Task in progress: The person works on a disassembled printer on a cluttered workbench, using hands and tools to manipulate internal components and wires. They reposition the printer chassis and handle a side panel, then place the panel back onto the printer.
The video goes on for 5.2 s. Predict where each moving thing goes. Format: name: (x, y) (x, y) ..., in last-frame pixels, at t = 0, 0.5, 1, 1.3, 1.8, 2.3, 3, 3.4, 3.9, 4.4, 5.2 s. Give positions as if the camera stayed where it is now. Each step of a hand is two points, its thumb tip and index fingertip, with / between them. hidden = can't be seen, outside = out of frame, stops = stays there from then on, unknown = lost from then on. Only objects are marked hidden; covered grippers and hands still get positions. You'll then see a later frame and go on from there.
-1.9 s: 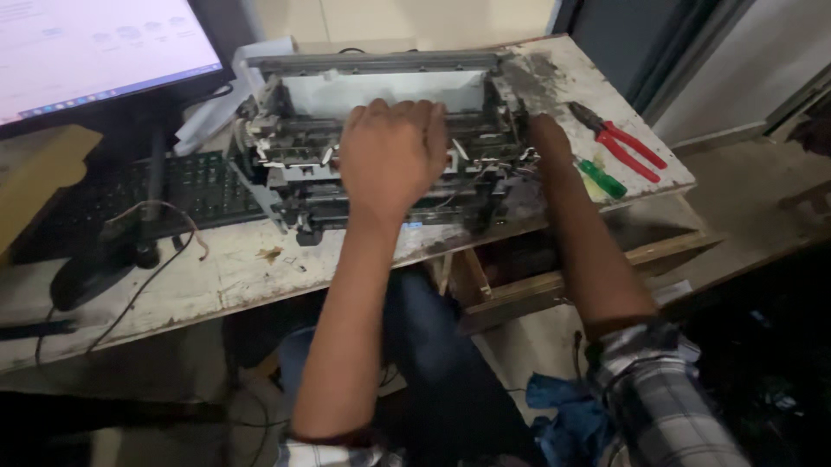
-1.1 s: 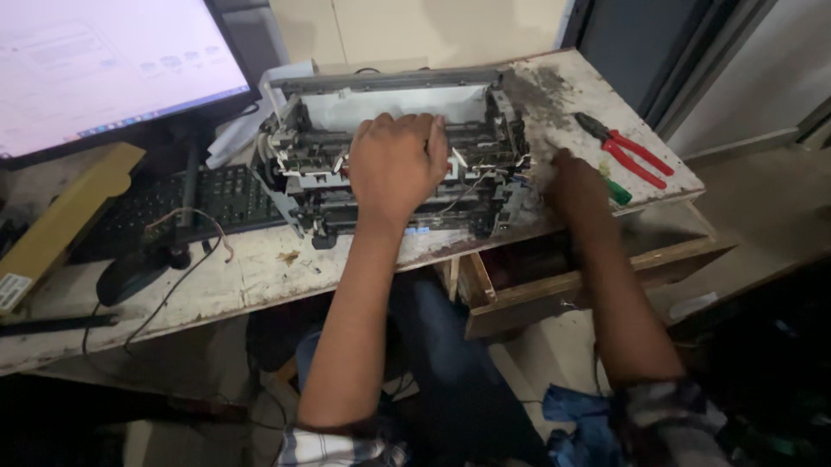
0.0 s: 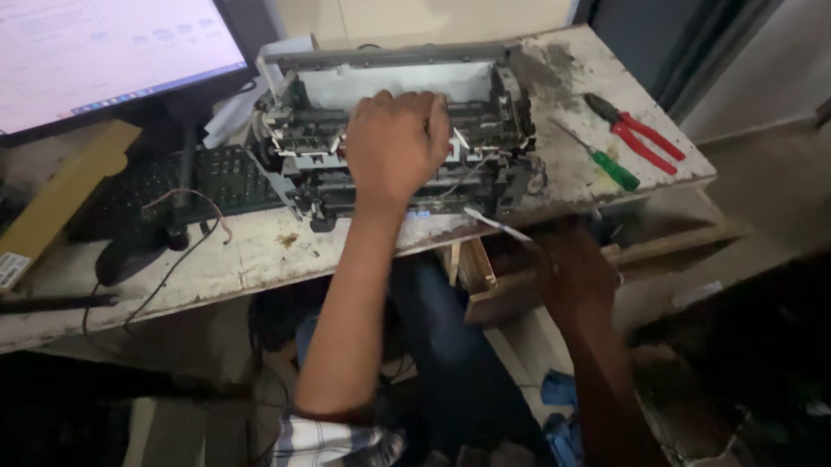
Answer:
white toothbrush: (515, 235) (510, 240) (512, 239) (506, 233) (518, 232) (499, 230) (505, 231) (488, 248) (475, 254) (586, 182) (548, 172)
left hand: (440, 98)/(431, 117) (437, 99)/(428, 115) (435, 98)/(427, 114) (437, 99)/(428, 114) (434, 99)/(426, 115) (434, 100)/(426, 116) (434, 97)/(425, 115) (431, 98)/(422, 117) (425, 98)/(414, 116) (428, 97)/(417, 115) (433, 96)/(425, 109)
right hand: (540, 253)/(541, 239) (532, 261)/(533, 247) (531, 256)/(537, 259) (530, 251)/(533, 244) (554, 248)/(554, 238) (532, 256)/(527, 247) (539, 251)/(534, 243) (522, 275)/(524, 261) (516, 284)/(507, 266) (589, 184)/(599, 162) (625, 163)/(627, 164)

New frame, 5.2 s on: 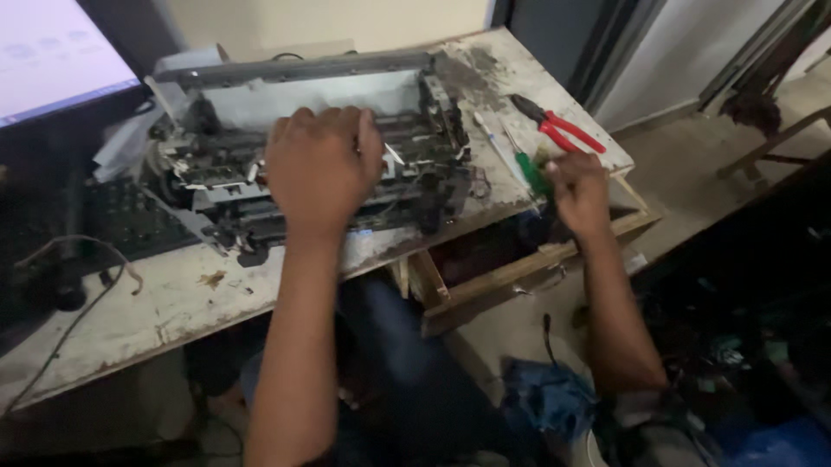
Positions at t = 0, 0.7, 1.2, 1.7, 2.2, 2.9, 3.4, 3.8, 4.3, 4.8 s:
red-handled pliers: (554, 126) (525, 158) stops
thin metal tool: hidden (541, 121) (532, 120) (527, 181) (519, 258) (481, 267) (452, 274) (472, 242) (464, 231) (458, 226)
right hand: (559, 162)/(561, 163) (547, 156)/(550, 146) (537, 133)/(551, 132) (540, 128)/(548, 110) (505, 256)/(498, 233) (461, 234)/(453, 232) (442, 308)/(434, 249) (454, 245)/(446, 233) (441, 235)/(439, 225) (453, 225)/(452, 213)

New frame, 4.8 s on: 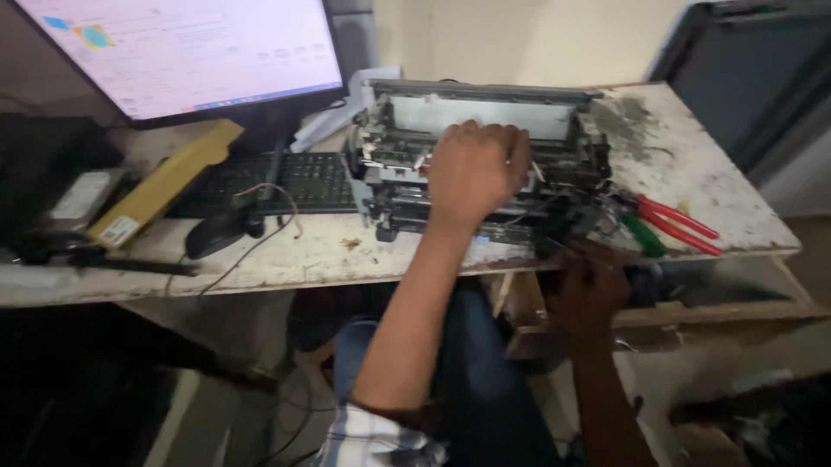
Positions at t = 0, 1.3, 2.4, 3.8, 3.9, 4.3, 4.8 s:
thin metal tool: (579, 254) (566, 252) (558, 247) (560, 258) (558, 258) (546, 262) (557, 248)
right hand: (573, 253)/(576, 241) (562, 250)/(577, 246) (555, 249)/(552, 238) (560, 257)/(572, 254) (559, 258)/(568, 254) (530, 267)/(538, 253) (559, 248)/(572, 242)

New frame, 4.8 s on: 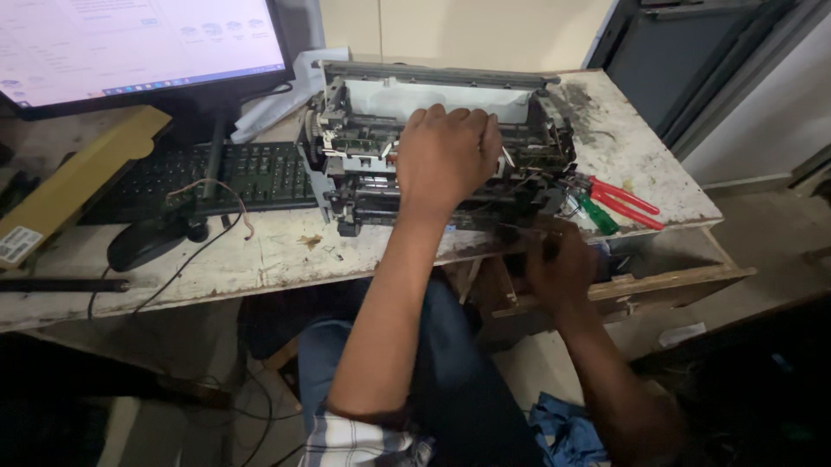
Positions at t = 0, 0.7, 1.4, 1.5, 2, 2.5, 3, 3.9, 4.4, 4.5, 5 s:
disassembled printer chassis: (439, 149) (439, 149) (439, 149) (439, 149) (439, 149) (439, 149) (439, 149) (439, 149) (440, 149) (436, 145) (479, 154)
thin metal tool: (530, 231) (521, 232) (527, 235) (528, 236) (524, 235) (535, 239) (561, 234) (648, 171) (647, 174) (648, 171) (638, 169)
left hand: (492, 119)/(476, 138) (494, 119)/(476, 135) (497, 121)/(481, 136) (499, 122)/(483, 136) (498, 122)/(483, 136) (499, 121)/(487, 134) (505, 121)/(492, 133) (517, 121)/(505, 129) (525, 120)/(507, 132) (531, 119)/(514, 131) (505, 131)/(501, 134)
right hand: (532, 231)/(544, 224) (511, 238)/(513, 225) (514, 249)/(519, 228) (523, 236)/(528, 224) (525, 233)/(546, 227) (525, 237)/(548, 233) (571, 238)/(584, 236) (657, 175)/(657, 168) (678, 172)/(677, 168) (681, 168)/(680, 165) (668, 172)/(664, 167)

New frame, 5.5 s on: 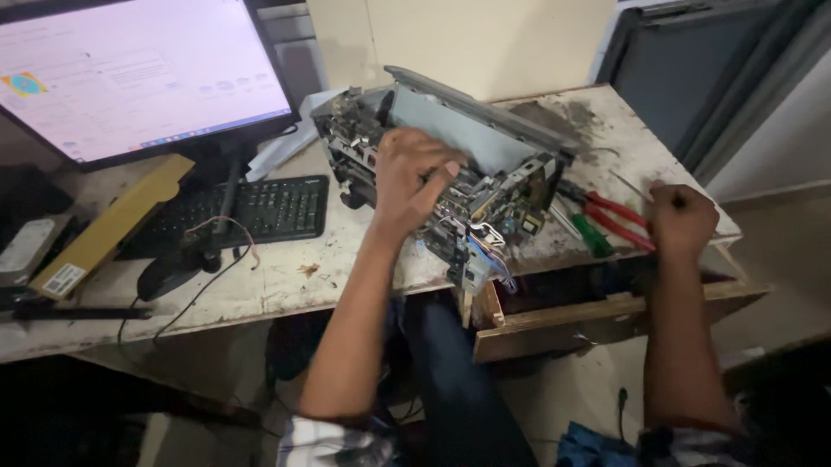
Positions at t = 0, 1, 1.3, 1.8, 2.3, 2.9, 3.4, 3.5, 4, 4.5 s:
disassembled printer chassis: (448, 175) (423, 180) (420, 183) stops
left hand: (458, 168)/(466, 161) (358, 156)/(388, 170) (356, 162)/(385, 174) (353, 159)/(384, 171) (338, 170)/(367, 158) (362, 251)/(357, 186) (383, 258)/(359, 188) (386, 258)/(356, 190) (397, 241)/(362, 188) (391, 239)/(359, 187)
right hand: (662, 184)/(661, 186) (380, 288)/(411, 264) (417, 291)/(415, 263) (376, 290)/(380, 267) (393, 295)/(378, 274) (398, 267)/(408, 260) (422, 254)/(419, 247) (418, 254)/(407, 243) (406, 241)/(416, 240) (411, 240)/(423, 239)

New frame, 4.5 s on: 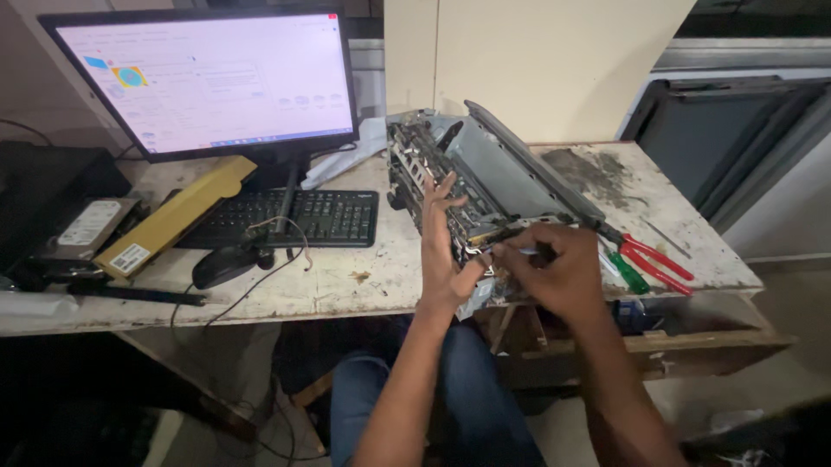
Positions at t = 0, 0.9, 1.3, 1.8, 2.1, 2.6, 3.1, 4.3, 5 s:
disassembled printer chassis: (488, 204) (493, 206) (503, 201) (505, 202) (503, 203) (520, 198) (547, 205) (558, 207) (536, 196)
left hand: (492, 247)/(463, 201) (489, 255)/(466, 204) (512, 251)/(470, 197) (505, 251)/(472, 199) (504, 253)/(471, 200) (539, 242)/(528, 205) (548, 243)/(545, 214) (554, 244)/(551, 219) (544, 239)/(541, 213)
right hand: (502, 252)/(512, 252) (512, 261)/(519, 270) (523, 254)/(530, 255) (551, 235)/(556, 229) (545, 240)/(546, 237) (546, 249)/(552, 240) (547, 254)/(573, 247) (559, 244)/(585, 246) (549, 241)/(586, 229)

